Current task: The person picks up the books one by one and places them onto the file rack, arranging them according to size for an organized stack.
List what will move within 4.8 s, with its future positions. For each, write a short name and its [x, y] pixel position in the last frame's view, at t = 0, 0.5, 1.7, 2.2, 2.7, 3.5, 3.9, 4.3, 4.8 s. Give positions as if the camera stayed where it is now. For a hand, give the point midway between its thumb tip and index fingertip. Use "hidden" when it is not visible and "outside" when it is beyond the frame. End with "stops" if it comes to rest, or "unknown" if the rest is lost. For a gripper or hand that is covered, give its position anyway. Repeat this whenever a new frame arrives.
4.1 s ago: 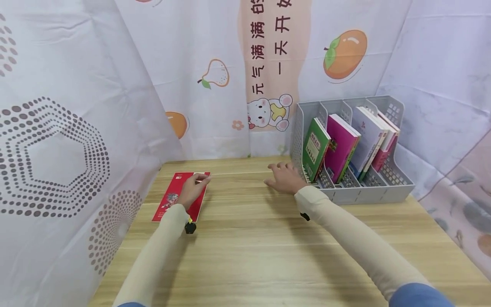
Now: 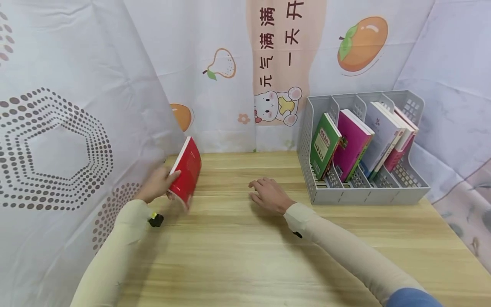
red paperback book: [186, 172] [193, 170] [223, 180] [229, 170] [251, 153] [283, 142] [309, 136] [328, 134] [351, 132]
left hand: [183, 178] [178, 178] [204, 196] [208, 205] [218, 195] [264, 190] [282, 195] [297, 195] [313, 192]
right hand: [254, 192] [247, 194] [229, 198] [235, 188] [254, 176] [285, 167] [307, 163] [322, 160] [340, 157]

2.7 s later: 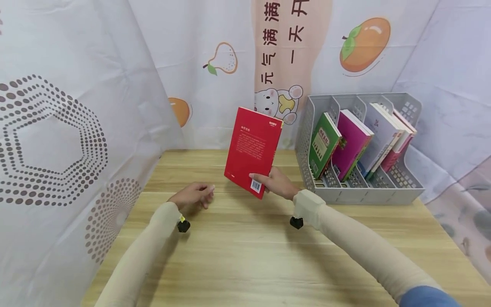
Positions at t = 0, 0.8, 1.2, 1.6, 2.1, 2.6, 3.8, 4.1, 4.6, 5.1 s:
red paperback book: [252, 151] [285, 140] [311, 135] [330, 134] [353, 132] [382, 131] [464, 126] [482, 126] [486, 131] [449, 132]
left hand: [217, 193] [264, 189] [281, 193] [296, 193] [312, 191] [321, 194] stops
right hand: [255, 175] [286, 165] [307, 162] [323, 159] [342, 157] [368, 155] [433, 145] [452, 145] [461, 148] [437, 158]

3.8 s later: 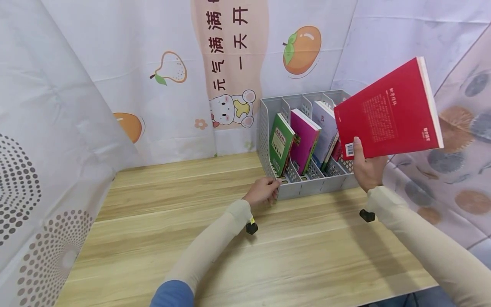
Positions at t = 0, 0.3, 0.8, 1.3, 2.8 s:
red paperback book: [386, 114] [398, 113] [402, 117] [378, 121] [346, 131]
right hand: [366, 133] [380, 131] [388, 133] [372, 144] [350, 148]

